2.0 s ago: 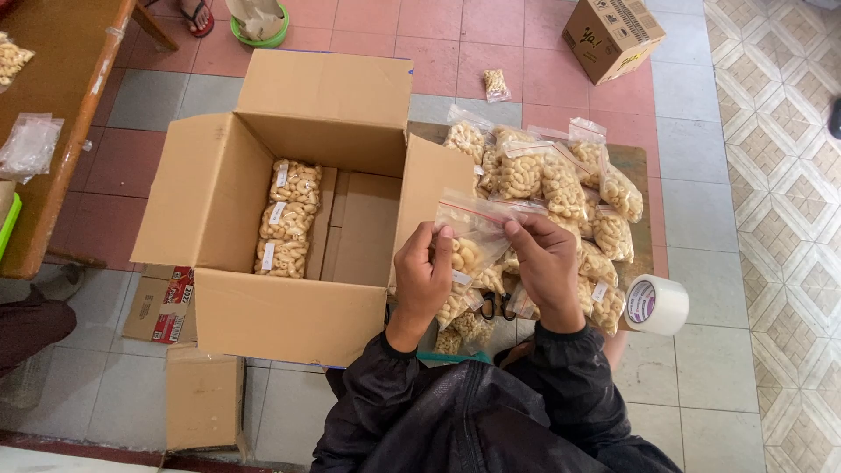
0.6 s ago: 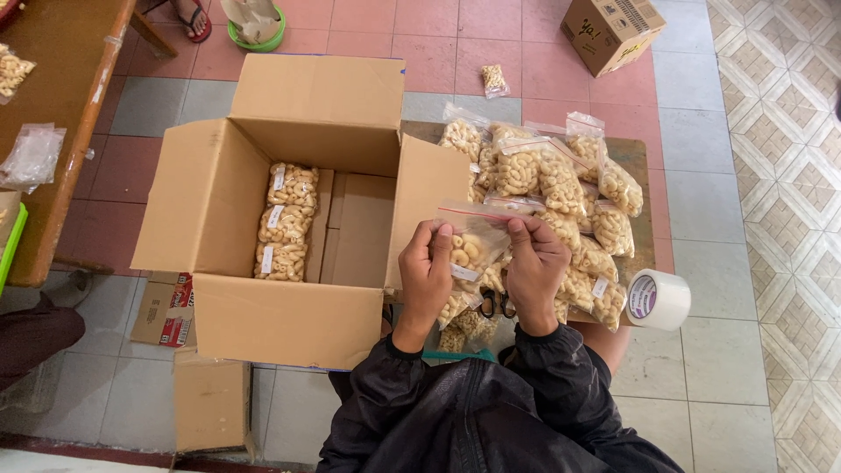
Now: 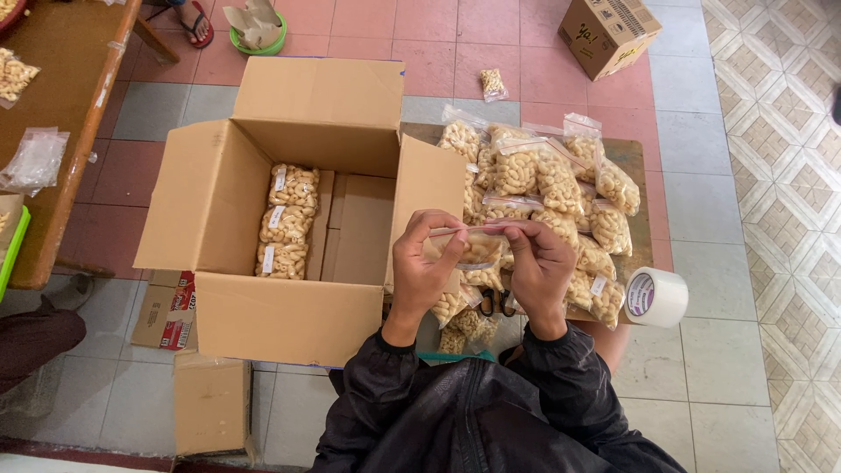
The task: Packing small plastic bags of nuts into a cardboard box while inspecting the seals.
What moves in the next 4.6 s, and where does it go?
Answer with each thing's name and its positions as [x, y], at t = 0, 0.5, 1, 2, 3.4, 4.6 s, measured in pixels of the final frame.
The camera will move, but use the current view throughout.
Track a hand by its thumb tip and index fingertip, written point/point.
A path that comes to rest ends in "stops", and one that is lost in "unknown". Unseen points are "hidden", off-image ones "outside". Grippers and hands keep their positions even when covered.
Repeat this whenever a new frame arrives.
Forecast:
small zip bag of nuts: [476, 250] [489, 257] [492, 251] [460, 264] [288, 206] [302, 250]
left hand: [464, 233]/[460, 228] [460, 245]/[457, 246] [455, 247]/[452, 248] [444, 235]/[450, 258] [327, 236]/[283, 206] [237, 269]/[217, 221]
right hand: [510, 225]/[501, 233] [520, 226]/[516, 233] [528, 224]/[524, 230] [455, 285]/[453, 234] [325, 221]/[311, 163] [311, 247]/[308, 229]

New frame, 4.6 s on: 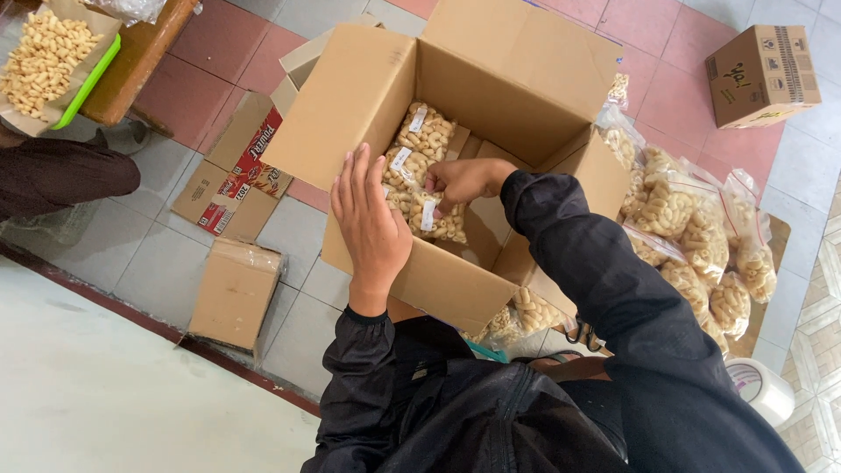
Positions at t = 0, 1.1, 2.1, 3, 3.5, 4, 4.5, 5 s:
small zip bag of nuts: [439, 217] [435, 221] [452, 232] stops
small zip bag of nuts: [668, 208] [668, 208] [668, 208] [668, 208] [668, 204] [739, 197] [702, 335] [687, 314]
left hand: [379, 215]/[383, 158] [383, 215]/[390, 158] [596, 266]/[615, 197] [567, 257]/[594, 206] [580, 257]/[594, 209] [584, 259]/[601, 210] [698, 323]/[708, 320] [665, 276]/[673, 281]
right hand: [435, 212]/[432, 189] [436, 220]/[453, 218] [630, 312]/[660, 264] [701, 279]/[731, 265] [679, 196]/[685, 168] [770, 219]/[756, 202] [741, 322]/[750, 297] [730, 301]/[730, 294]

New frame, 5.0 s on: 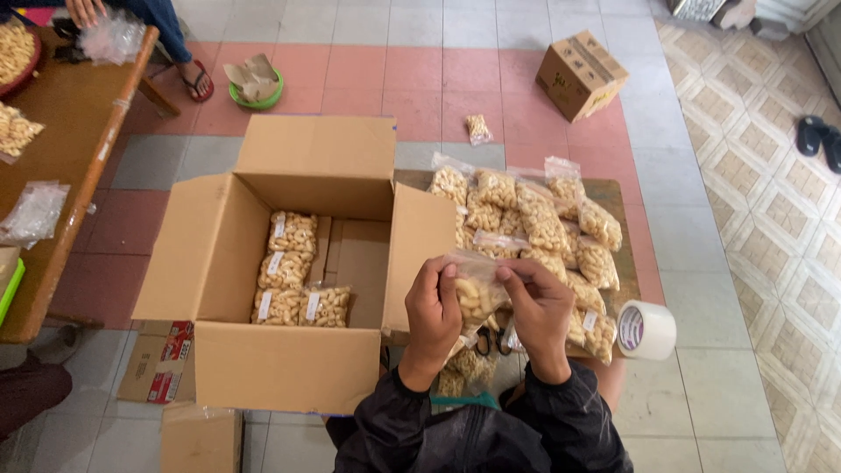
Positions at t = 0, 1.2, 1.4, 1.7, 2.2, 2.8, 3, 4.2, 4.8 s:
small zip bag of nuts: [476, 292] [466, 289] [468, 286] [465, 282] [464, 277] [468, 279] [468, 279] [464, 298] [487, 293]
left hand: [442, 271]/[457, 271] [440, 277]/[443, 276] [440, 273]/[443, 272] [432, 259]/[442, 260] [425, 258]/[436, 253] [429, 259]/[442, 254] [433, 261]/[444, 256] [438, 262]/[460, 258] [478, 288]/[484, 276]
right hand: [501, 268]/[502, 262] [462, 286]/[462, 278] [468, 279]/[471, 268] [483, 266]/[482, 260] [481, 259]/[486, 243] [506, 254]/[504, 260] [492, 257]/[501, 242] [480, 291]/[484, 265] [505, 267]/[516, 247]

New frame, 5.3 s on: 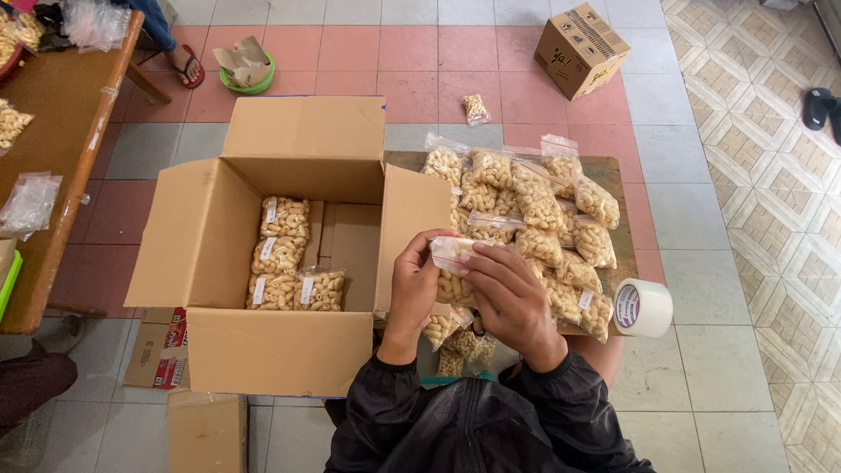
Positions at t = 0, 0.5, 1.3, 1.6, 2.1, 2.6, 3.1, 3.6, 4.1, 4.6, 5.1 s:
small zip bag of nuts: [456, 269] [478, 247] [454, 245] [387, 242] [260, 233] [322, 244] [332, 248] [326, 240] [322, 253] [318, 251] [315, 252]
left hand: [445, 243]/[454, 235] [431, 238]/[439, 224] [435, 272]/[437, 234] [373, 264]/[352, 229] [283, 283]/[256, 255] [242, 284]/[230, 264] [241, 283]/[239, 265] [242, 281]/[243, 264] [242, 279]/[242, 262] [252, 272]/[251, 263] [257, 272]/[258, 267]
right hand: [466, 278]/[458, 275] [475, 275]/[494, 227] [466, 251]/[487, 180] [408, 264]/[409, 213] [275, 238]/[254, 198] [310, 232]/[306, 221] [324, 241]/[333, 225] [323, 222]/[325, 217] [314, 247]/[321, 240] [310, 248]/[323, 236] [301, 247]/[306, 219]

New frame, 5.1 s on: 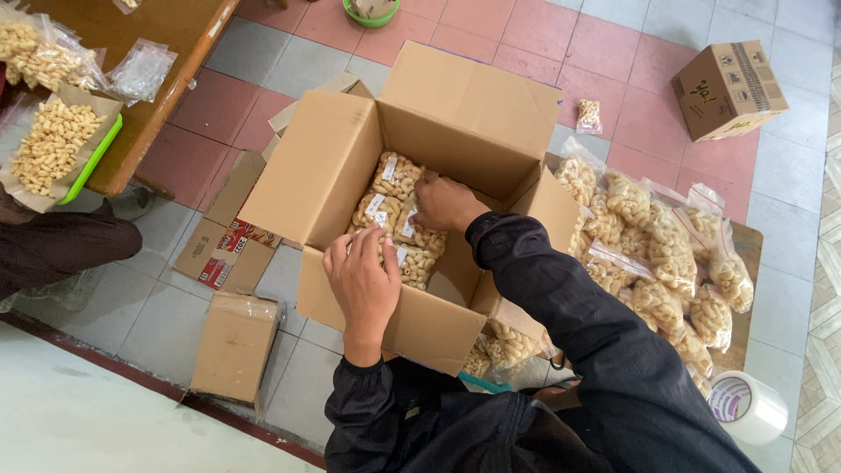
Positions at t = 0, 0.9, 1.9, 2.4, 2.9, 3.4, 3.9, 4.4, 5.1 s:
left hand: [388, 241]/[386, 234] [389, 242]/[386, 236] [390, 241]/[385, 235] [389, 243]/[386, 237] [390, 243]/[385, 237] [387, 242]/[381, 239] [403, 251]/[391, 237] [551, 273]/[549, 244] [526, 273]/[535, 231]
right hand: [411, 219]/[422, 190] [418, 218]/[421, 207] [418, 220]/[418, 212] [412, 222]/[416, 218] [409, 223]/[415, 219] [399, 212]/[403, 208] [473, 287]/[476, 284] [586, 295]/[591, 296] [677, 291]/[678, 292]

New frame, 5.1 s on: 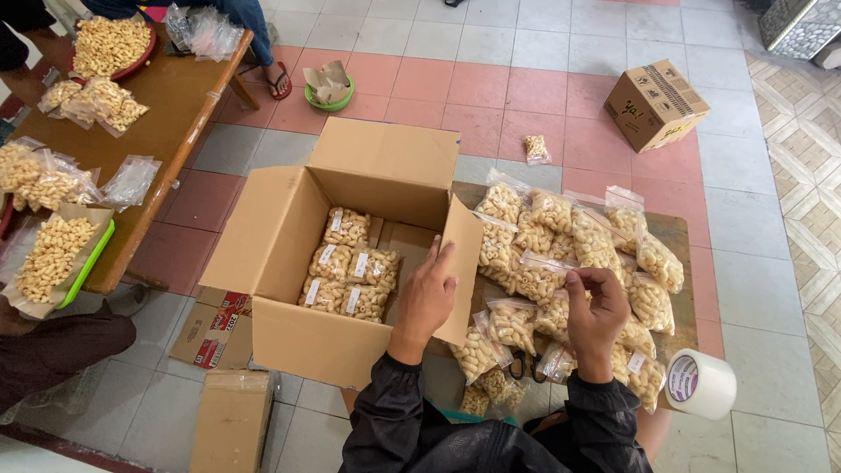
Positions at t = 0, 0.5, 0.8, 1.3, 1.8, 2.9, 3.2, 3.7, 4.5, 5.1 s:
small zip bag of nuts: [494, 243] [494, 243] [494, 243] [494, 243] [494, 243] [494, 243] [490, 241] [503, 252] [528, 319] [541, 316]
left hand: [454, 284]/[453, 246] [457, 283]/[454, 244] [458, 283]/[454, 243] [458, 284]/[454, 243] [459, 283]/[455, 243] [451, 281]/[457, 240] [452, 283]/[457, 242] [452, 285]/[456, 243] [511, 281]/[524, 260] [493, 271]/[506, 261]
right hand: [572, 272]/[574, 273] [575, 265]/[581, 262] [586, 264]/[591, 263] [590, 267]/[596, 263] [578, 268]/[588, 262] [507, 231]/[509, 229] [502, 238]/[501, 237] [530, 247]/[531, 239] [560, 285]/[555, 258] [528, 280]/[545, 256]

